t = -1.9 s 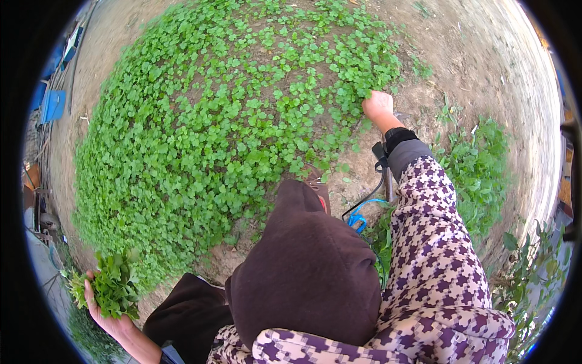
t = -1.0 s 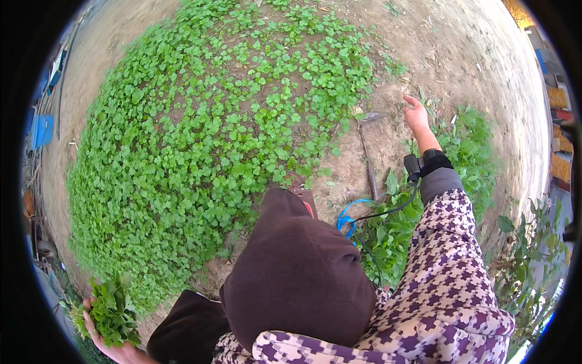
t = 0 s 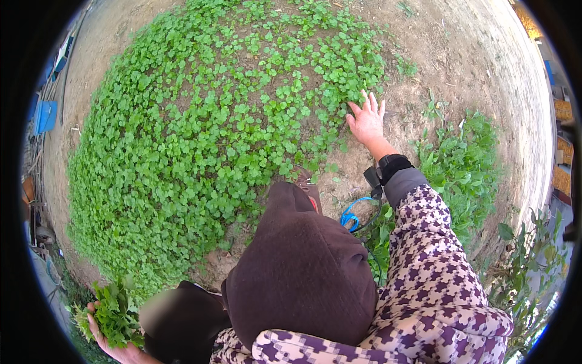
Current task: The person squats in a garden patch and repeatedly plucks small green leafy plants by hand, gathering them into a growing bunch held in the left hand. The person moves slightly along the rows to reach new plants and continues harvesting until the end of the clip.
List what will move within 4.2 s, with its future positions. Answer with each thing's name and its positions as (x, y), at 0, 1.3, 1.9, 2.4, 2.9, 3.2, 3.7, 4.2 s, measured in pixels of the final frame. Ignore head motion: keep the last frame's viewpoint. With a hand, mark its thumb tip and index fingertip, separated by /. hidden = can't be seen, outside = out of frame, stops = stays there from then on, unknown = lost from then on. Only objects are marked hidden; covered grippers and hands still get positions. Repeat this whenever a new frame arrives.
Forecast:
left hand: (87, 315)/(86, 302) (89, 313)/(88, 299) (88, 311)/(88, 298) (87, 312)/(86, 298) (86, 311)/(82, 289) (89, 314)/(84, 297) (86, 312)/(79, 291) (89, 312)/(86, 301)
right hand: (348, 115)/(350, 103) (346, 103)/(351, 105) (345, 106)/(351, 106) (356, 103)/(359, 104) (423, 101)/(423, 98) (431, 100)/(428, 100) (417, 109)/(421, 112) (329, 93)/(326, 82)

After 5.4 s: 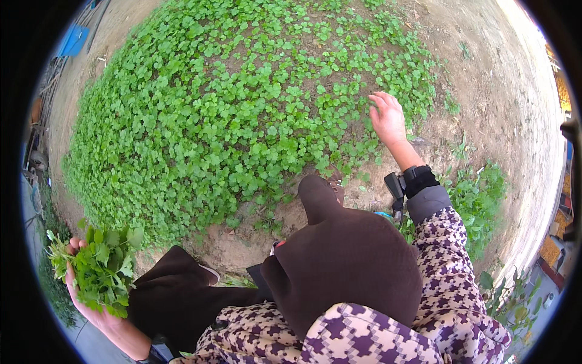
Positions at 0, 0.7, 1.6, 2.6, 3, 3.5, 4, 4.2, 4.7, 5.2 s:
bunch of leafy greens: (100, 270) (99, 281) (107, 271) (107, 265) (95, 289) (97, 273) (91, 285) (96, 281) (98, 262) (96, 257)
left hand: (70, 263)/(71, 241) (66, 298)/(62, 253) (72, 262)/(74, 257) (78, 247)/(83, 258) (55, 276)/(57, 267) (61, 254)/(63, 242) (58, 274)/(57, 256) (62, 272)/(61, 253) (65, 242)/(68, 238) (66, 239)/(71, 246)
right hand: (374, 108)/(373, 96) (302, 179)/(292, 170) (325, 110)/(321, 105) (333, 84)/(329, 80) (339, 67)/(336, 62) (353, 78)/(350, 72) (377, 94)/(376, 88) (382, 56)/(383, 52) (344, 15)/(348, 15) (331, 25)/(331, 25)

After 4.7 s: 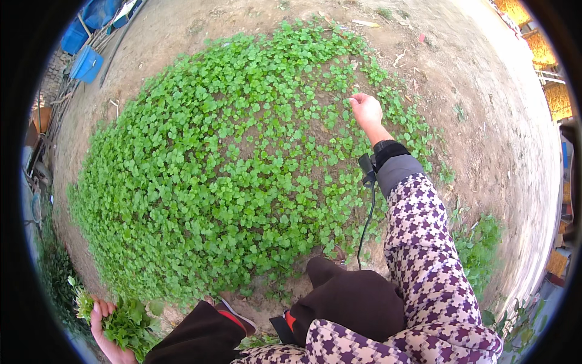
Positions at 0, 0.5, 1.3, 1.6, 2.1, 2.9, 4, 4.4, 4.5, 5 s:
bunch of leafy greens: (126, 324) (122, 317) (120, 314) (120, 314) (121, 315) (119, 325) (121, 317) stops
right hand: (351, 99)/(354, 98) (338, 107)/(338, 106) (333, 106)/(339, 108) (335, 106)/(338, 108) (347, 104)/(349, 105) (455, 182)/(456, 179) (346, 99)/(348, 98) (346, 109)/(348, 102) stops

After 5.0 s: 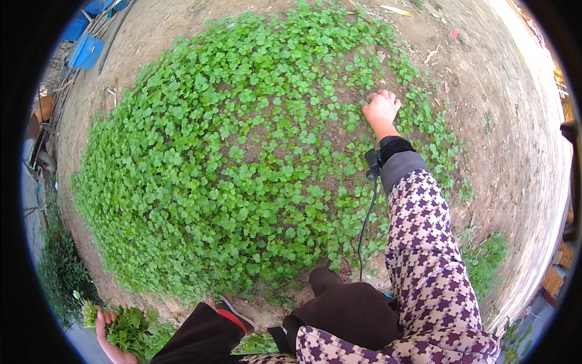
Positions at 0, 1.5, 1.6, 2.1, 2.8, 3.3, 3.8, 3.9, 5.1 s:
left hand: (94, 310)/(100, 314) (94, 320)/(96, 317) (94, 323)/(97, 322) (90, 325)/(99, 330) (94, 323)/(99, 323) (96, 318)/(101, 309) (94, 312)/(99, 318) (94, 311)/(100, 317) (92, 323)/(97, 321)
right hand: (367, 105)/(371, 100) (412, 120)/(410, 119) (431, 141)/(430, 140) (475, 218)/(478, 215) (444, 165)/(446, 168) (371, 97)/(374, 98) (356, 96)/(358, 91) (356, 96)/(358, 91) (471, 210)/(473, 207)

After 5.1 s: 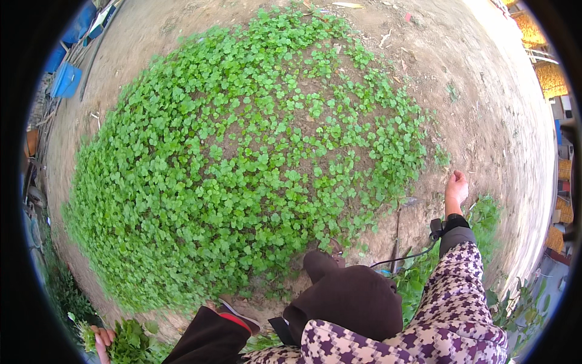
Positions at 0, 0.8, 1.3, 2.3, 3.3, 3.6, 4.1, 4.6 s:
right hand: (452, 175)/(454, 172) (352, 92)/(355, 92) (318, 83)/(329, 80) (327, 84)/(332, 83) (450, 192)/(455, 193) (428, 145)/(433, 142) (320, 84)/(325, 82) (312, 85)/(318, 88)

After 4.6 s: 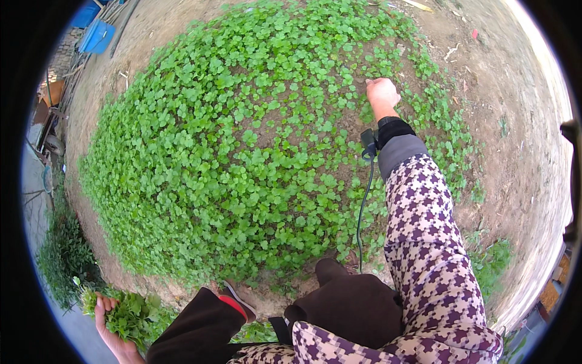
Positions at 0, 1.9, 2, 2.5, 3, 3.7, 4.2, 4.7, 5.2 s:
bunch of leafy greens: (128, 315) (135, 358) (136, 361) outside outside outside (142, 359) (141, 352) (141, 352)
left hand: (95, 299)/(98, 295) (102, 355)/(99, 345) (104, 358)/(101, 348) outside/(113, 363) outside outside/(123, 363) (114, 355)/(114, 347) (110, 346)/(113, 344) (110, 346)/(110, 339)
right hand: (366, 83)/(372, 87) (454, 238)/(460, 235) (455, 236)/(461, 232) (450, 172)/(450, 158) (318, 209)/(313, 192) (275, 183)/(276, 176) (247, 178)/(238, 157) (255, 216)/(246, 196) (250, 199)/(247, 187)

